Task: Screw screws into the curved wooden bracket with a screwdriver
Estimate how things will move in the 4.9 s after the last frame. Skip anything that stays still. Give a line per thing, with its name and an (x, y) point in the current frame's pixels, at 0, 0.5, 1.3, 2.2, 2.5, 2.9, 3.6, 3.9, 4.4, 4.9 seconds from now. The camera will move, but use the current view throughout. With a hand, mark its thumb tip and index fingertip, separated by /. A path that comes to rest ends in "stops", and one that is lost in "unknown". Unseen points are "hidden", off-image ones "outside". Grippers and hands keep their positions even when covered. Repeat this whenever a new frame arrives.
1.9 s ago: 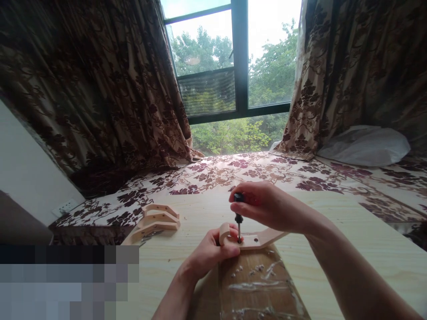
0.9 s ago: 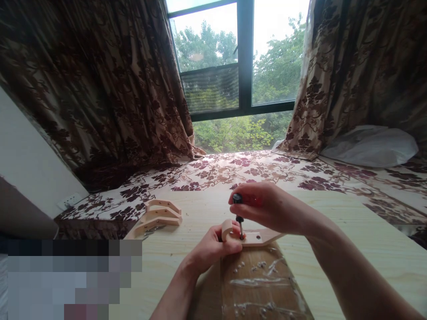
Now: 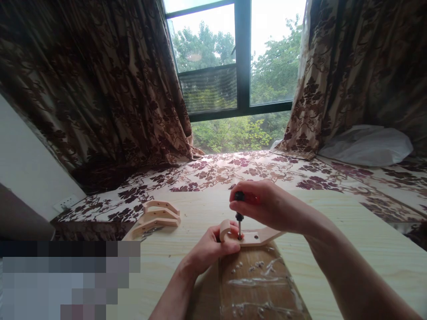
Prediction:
right hand: (233, 205)/(234, 207) (236, 204)/(236, 207) (238, 200)/(237, 201) (235, 202)/(237, 205) (236, 195)/(241, 201) (235, 199)/(241, 203) (238, 204)/(235, 205) (238, 197)/(240, 201) stops

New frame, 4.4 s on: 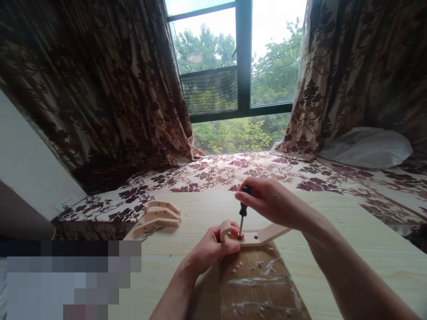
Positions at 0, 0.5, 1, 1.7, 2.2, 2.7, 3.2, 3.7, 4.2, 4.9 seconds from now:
black and red screwdriver: (244, 208) (243, 210) (243, 210) (243, 210) (243, 209) (244, 209) (244, 209) (243, 209) (243, 208) (233, 218)
small metal screw: (241, 236) (240, 237) (240, 236) (240, 236) (240, 236) (240, 236) (241, 236) (240, 237) (240, 236) (233, 244)
right hand: (238, 198)/(241, 202) (238, 199)/(240, 203) (237, 201)/(240, 205) (237, 203)/(244, 208) (236, 200)/(240, 205) (238, 197)/(241, 201) (237, 198)/(242, 203) (238, 199)/(240, 203) (239, 198)/(242, 203) (227, 211)/(232, 211)

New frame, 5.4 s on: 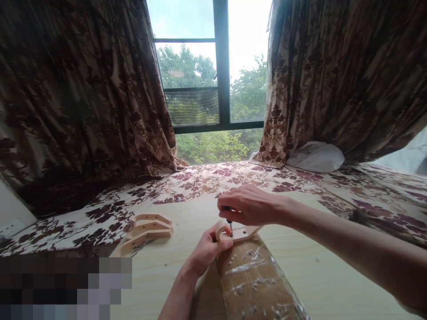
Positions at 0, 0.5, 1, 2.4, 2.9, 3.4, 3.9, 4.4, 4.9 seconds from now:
black and red screwdriver: (229, 219) (229, 215) (233, 212) (232, 211) (232, 210) (230, 213) (230, 214) stops
right hand: (222, 212)/(226, 213) (222, 206)/(225, 207) (231, 204)/(232, 209) (232, 204)/(233, 209) (228, 202)/(229, 205) (225, 205)/(227, 207) (228, 206)/(231, 210) stops

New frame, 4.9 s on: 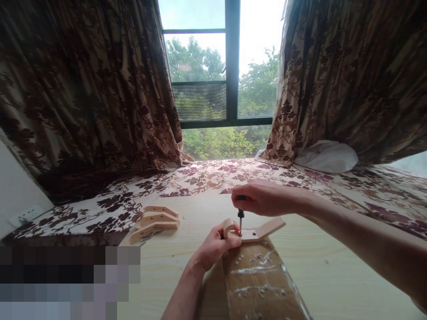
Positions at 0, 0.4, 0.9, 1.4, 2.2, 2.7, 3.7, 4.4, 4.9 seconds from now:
right hand: (238, 203)/(241, 208) (238, 203)/(241, 207) (237, 203)/(241, 208) (237, 200)/(242, 207) (238, 204)/(242, 208) (238, 205)/(242, 210) (241, 206)/(241, 209) (238, 205)/(239, 208) (230, 205)/(231, 207)

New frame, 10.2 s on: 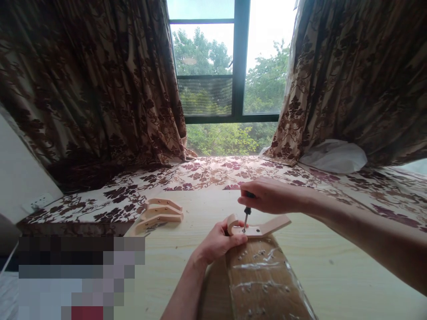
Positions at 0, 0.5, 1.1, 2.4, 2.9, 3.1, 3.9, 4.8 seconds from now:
right hand: (241, 201)/(248, 204) (242, 200)/(249, 204) (246, 211)/(249, 211) (261, 211)/(261, 213) (250, 213)/(259, 213) (250, 213)/(258, 214) (244, 212)/(252, 212) (250, 214)/(241, 208)

